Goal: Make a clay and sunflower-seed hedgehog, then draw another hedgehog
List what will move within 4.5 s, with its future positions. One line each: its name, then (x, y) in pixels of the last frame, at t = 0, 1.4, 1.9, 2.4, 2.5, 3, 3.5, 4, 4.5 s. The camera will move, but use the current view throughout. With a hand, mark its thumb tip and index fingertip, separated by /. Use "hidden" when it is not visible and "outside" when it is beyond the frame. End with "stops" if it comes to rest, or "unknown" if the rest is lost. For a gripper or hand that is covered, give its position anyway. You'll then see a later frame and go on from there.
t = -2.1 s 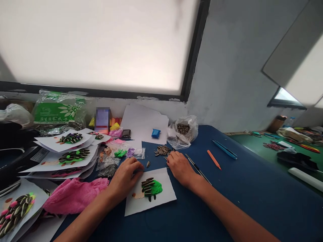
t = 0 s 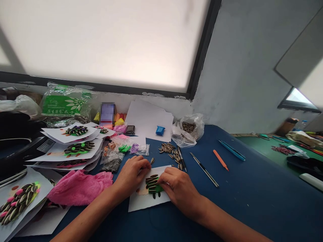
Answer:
striped sunflower seed: hidden (177, 157) (163, 189) (159, 187) stops
right hand: (160, 181)/(159, 187) (178, 158)/(176, 161) (167, 188)/(163, 192) (163, 185)/(160, 190) (162, 186)/(160, 191) (160, 185)/(160, 192) (159, 186)/(161, 192) (180, 166)/(177, 165) (177, 160)/(174, 163)

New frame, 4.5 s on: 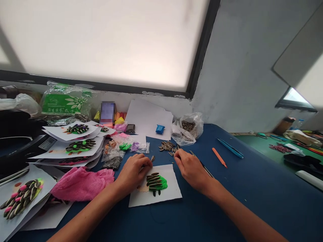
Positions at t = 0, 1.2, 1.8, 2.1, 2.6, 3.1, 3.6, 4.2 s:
striped sunflower seed: (174, 155) (158, 187) stops
striped sunflower seed: hidden hidden hidden hidden hidden hidden (170, 150) (165, 170)
right hand: (177, 158)/(174, 160) (161, 184)/(162, 191) (163, 185)/(165, 194) (162, 185)/(164, 192) (181, 161)/(179, 165) (173, 153)/(172, 154) (174, 154)/(168, 153) (167, 172)/(163, 174)

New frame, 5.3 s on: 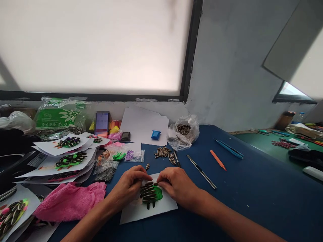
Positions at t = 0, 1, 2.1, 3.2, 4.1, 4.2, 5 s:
striped sunflower seed: (147, 167) (147, 167) (147, 167) (163, 171) (156, 185) stops
left hand: (141, 179)/(153, 184) (139, 182)/(155, 183) (141, 175)/(150, 176) (140, 174)/(149, 169) (140, 176)/(149, 173) (139, 176)/(149, 173) (142, 174)/(149, 176)
right hand: (160, 182)/(155, 186) (159, 182)/(159, 190) (161, 175)/(158, 178) (167, 168)/(161, 171) (162, 186)/(160, 190) (163, 185)/(157, 189) (161, 187)/(159, 193)

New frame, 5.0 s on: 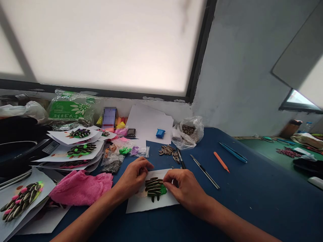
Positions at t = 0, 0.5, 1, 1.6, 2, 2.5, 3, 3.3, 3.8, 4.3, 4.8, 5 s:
left hand: (147, 169)/(154, 172) (147, 171)/(154, 174) (144, 172)/(156, 176) (143, 175)/(157, 179) (149, 169)/(157, 172) (150, 163)/(155, 157) (152, 166)/(154, 157) (152, 167)/(153, 158) (152, 166)/(154, 157) (148, 159)/(153, 156) (147, 163)/(153, 163) (148, 164)/(154, 164)
right hand: (165, 182)/(164, 188) (165, 183)/(165, 189) (165, 183)/(165, 191) (164, 184)/(164, 186) (177, 164)/(175, 170) (178, 165)/(176, 171) (172, 179)/(172, 184) (171, 180)/(172, 184) (171, 180)/(172, 184) (184, 162)/(181, 165) (178, 160)/(176, 162) (179, 160)/(175, 163)

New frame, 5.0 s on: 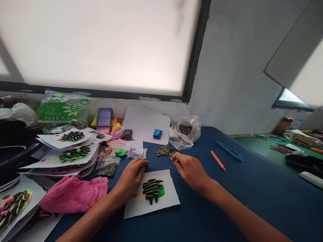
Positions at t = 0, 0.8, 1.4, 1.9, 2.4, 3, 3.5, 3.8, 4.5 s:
striped sunflower seed: (172, 159) (161, 184) (160, 186) stops
left hand: (145, 166)/(151, 165) (145, 167)/(151, 166) (146, 167)/(151, 166) (148, 171)/(153, 171) (147, 172)/(155, 174) (148, 173)/(156, 175) (147, 173)/(155, 174) (147, 172)/(155, 174) (149, 171)/(154, 173)
right hand: (176, 161)/(173, 163) (168, 186)/(161, 190) (165, 186)/(162, 190) (165, 186)/(162, 190) (163, 186)/(162, 191) (163, 185)/(166, 193) (165, 179)/(164, 183) (177, 166)/(169, 168) (177, 171)/(176, 170)

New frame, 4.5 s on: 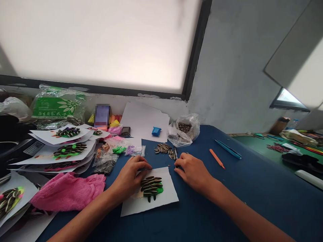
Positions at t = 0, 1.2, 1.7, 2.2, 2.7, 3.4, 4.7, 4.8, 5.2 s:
striped sunflower seed: (175, 167) (162, 188) stops
striped sunflower seed: hidden hidden hidden hidden hidden hidden (162, 149) (163, 151) (168, 169)
right hand: (176, 168)/(175, 168) (166, 187)/(167, 192) (164, 186)/(165, 191) (163, 186)/(164, 191) (169, 172)/(169, 177) (164, 152)/(158, 152) (166, 153)/(163, 154) (169, 154)/(164, 155) (171, 169)/(168, 173)

